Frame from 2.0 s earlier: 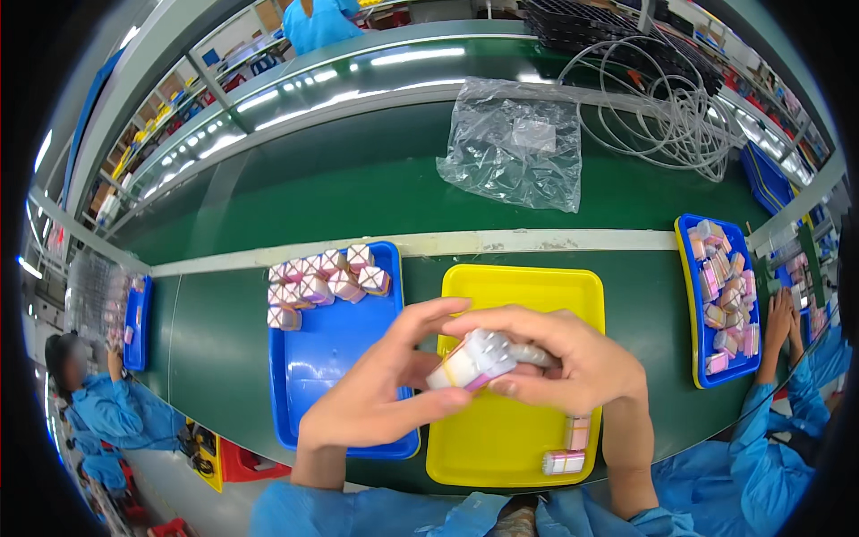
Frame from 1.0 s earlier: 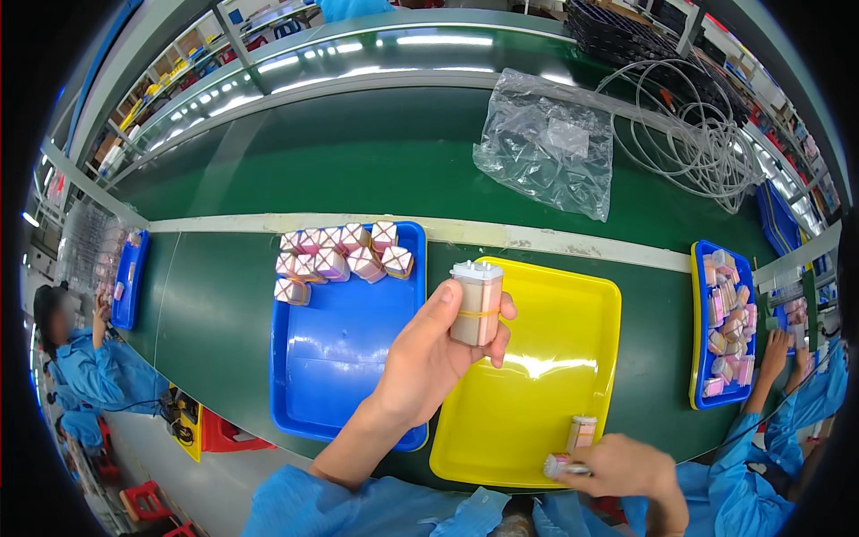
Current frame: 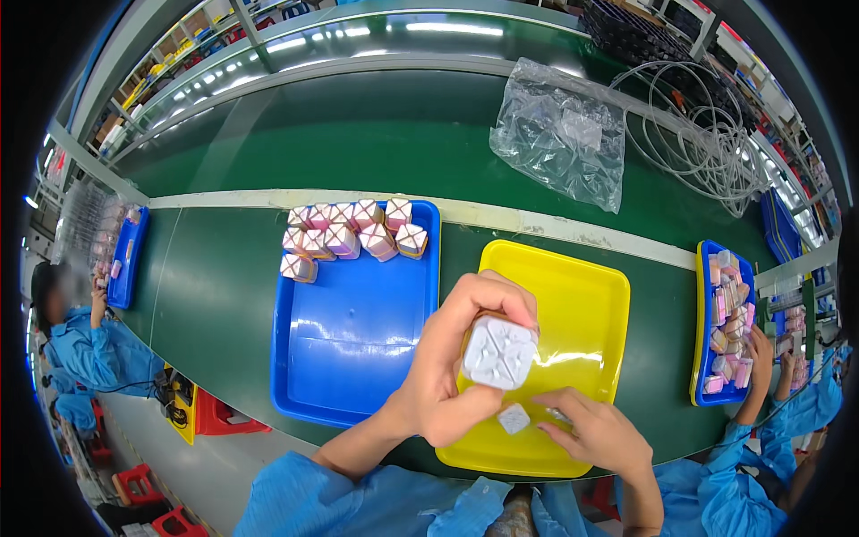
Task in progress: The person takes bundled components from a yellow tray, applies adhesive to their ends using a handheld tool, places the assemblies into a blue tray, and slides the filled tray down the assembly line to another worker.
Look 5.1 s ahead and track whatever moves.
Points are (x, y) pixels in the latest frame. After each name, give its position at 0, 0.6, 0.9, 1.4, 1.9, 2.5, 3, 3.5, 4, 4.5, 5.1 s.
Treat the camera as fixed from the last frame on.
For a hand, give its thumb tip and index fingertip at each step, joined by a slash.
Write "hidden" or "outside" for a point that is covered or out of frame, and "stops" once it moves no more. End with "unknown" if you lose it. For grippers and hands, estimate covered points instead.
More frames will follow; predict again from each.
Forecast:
pink and white banded component bundle: (498, 353) (524, 370) (488, 339) (330, 279) (315, 262) (322, 269) stops
pink and white banded component bundle: (514, 419) (514, 419) (514, 419) (467, 387) (467, 347) (505, 282) (454, 290) (474, 313) (458, 313) (431, 290) (430, 344)
pink and white banded component bundle: (585, 419) (575, 416) (570, 414) (517, 407) (507, 370) (507, 370) (507, 370) (507, 370) (507, 370) (507, 370) (518, 280)
small clear glue applicator with needle tip: (560, 416) (579, 409) (567, 398) (546, 375) (488, 343) (526, 345) (592, 358) (617, 346) (624, 351) (559, 354) (568, 285)
left hand: (504, 390)/(522, 320) (514, 390)/(539, 327) (473, 357)/(488, 318) (331, 300)/(334, 268) (318, 284)/(319, 252) (493, 321)/(464, 260) (418, 290)/(469, 246) (452, 296)/(498, 265) (455, 326)/(475, 260) (429, 332)/(449, 251) (425, 380)/(466, 310)
right hand: (548, 428)/(548, 404) (556, 422)/(558, 406) (548, 441)/(564, 395) (506, 415)/(509, 388) (487, 356)/(470, 316) (476, 338)/(518, 302) (527, 349)/(554, 287) (556, 327)/(574, 285) (571, 333)/(585, 299) (548, 369)/(539, 329) (540, 301)/(524, 267)

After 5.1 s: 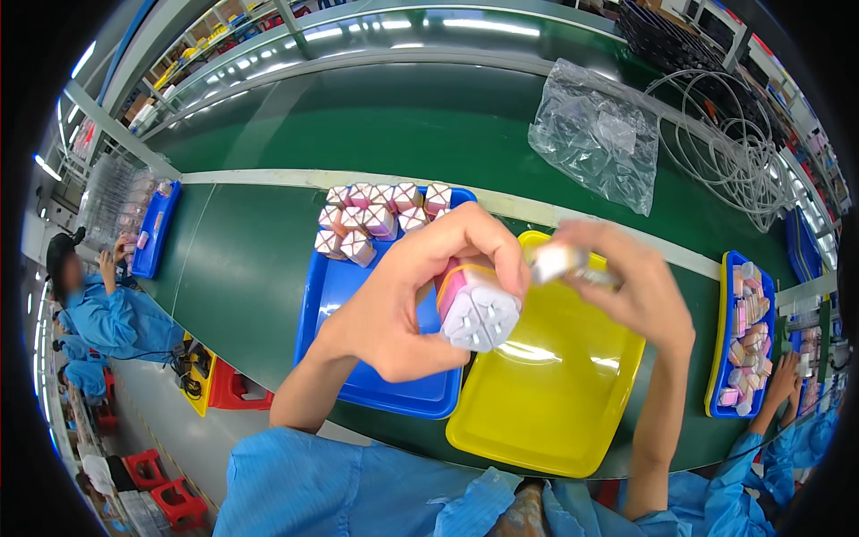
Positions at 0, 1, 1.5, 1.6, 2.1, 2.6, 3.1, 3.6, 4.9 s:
pink and white banded component bundle: (476, 306) (407, 260) (391, 249) stops
pink and white banded component bundle: (556, 260) (630, 273) (551, 297) (555, 289) (555, 249) (542, 246) (578, 255) (594, 326) (590, 332)
small clear glue applicator with needle tip: (599, 277) (655, 266) (637, 278) (633, 279) (664, 276) (676, 277) (680, 288) (654, 347) (617, 333)
left hand: (462, 350)/(508, 281) (462, 264)/(431, 186) (558, 311)/(537, 257) (559, 309)/(544, 253) (532, 246)/(545, 227) (507, 228)/(531, 214) (540, 252)/(565, 237) (605, 350)/(603, 325) (602, 359)/(605, 324)
right hand: (571, 291)/(558, 256) (600, 299)/(597, 233) (590, 278)/(593, 244) (592, 274)/(595, 252) (621, 268)/(620, 263) (631, 269)/(630, 270) (636, 277)/(637, 284) (771, 254)/(744, 327) (753, 300)/(709, 344)

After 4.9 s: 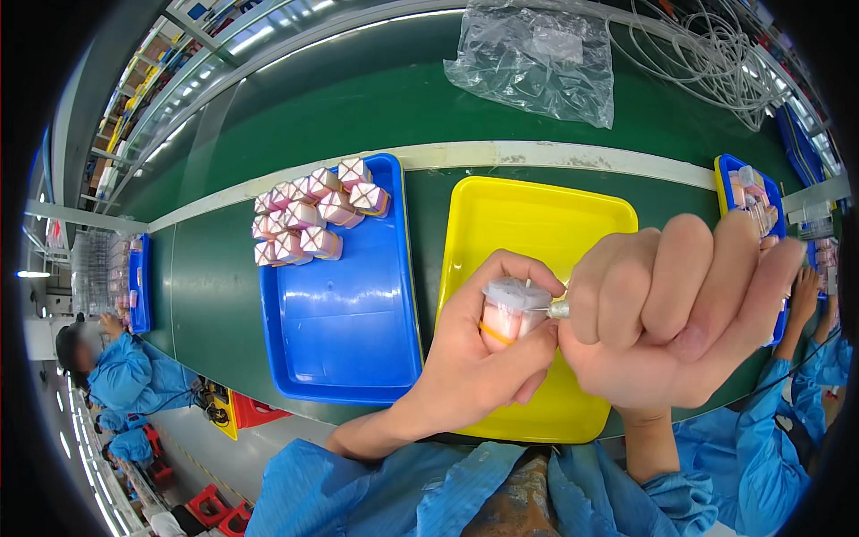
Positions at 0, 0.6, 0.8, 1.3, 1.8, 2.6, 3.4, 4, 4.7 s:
pink and white banded component bundle: (513, 315) (520, 321) (447, 293) (385, 307) (398, 319) (390, 337) (391, 305) (385, 301) (377, 285)
small clear glue applicator with needle tip: (558, 310) (729, 212) (546, 313) (456, 328) (477, 343) (465, 340) (529, 298) (549, 271) (547, 273)
left hand: (557, 335)/(556, 287) (565, 324)/(550, 290) (492, 291)/(478, 260) (421, 298)/(425, 261) (430, 381)/(357, 236) (407, 392)/(363, 273) (408, 321)/(399, 229) (378, 289)/(402, 220) (378, 292)/(396, 229)
right hand: (770, 238)/(705, 319) (674, 134)/(622, 225) (742, 180)/(692, 279) (441, 369)/(403, 272) (453, 360)/(410, 256) (428, 389)/(390, 279) (447, 367)/(418, 202) (464, 324)/(440, 194) (481, 289)/(447, 215)

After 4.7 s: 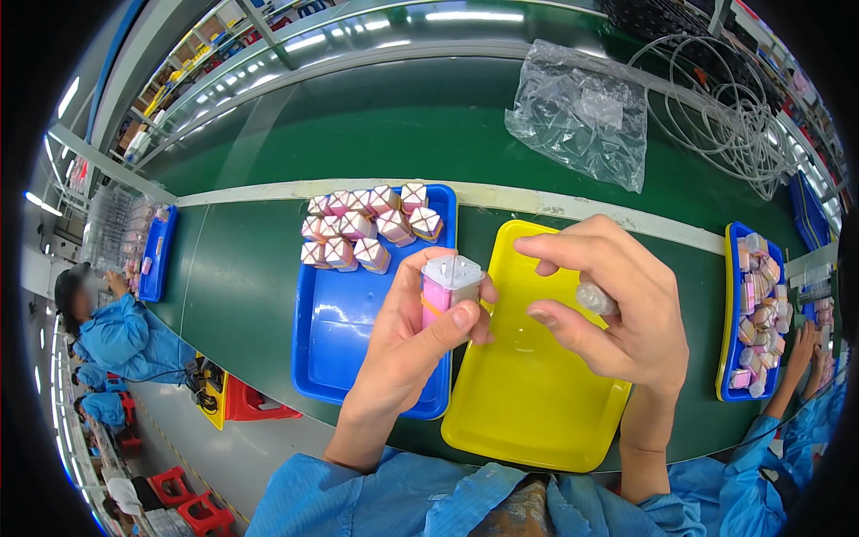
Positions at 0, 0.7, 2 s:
pink and white banded component bundle: (450, 295) (473, 298) (398, 270)
small clear glue applicator with needle tip: (595, 298) (602, 295) (591, 278)
left hand: (456, 300)/(468, 253) (495, 328)/(483, 262) (403, 302)/(408, 260)
right hand: (540, 308)/(532, 245) (548, 302)/(542, 246) (560, 277)/(549, 240)

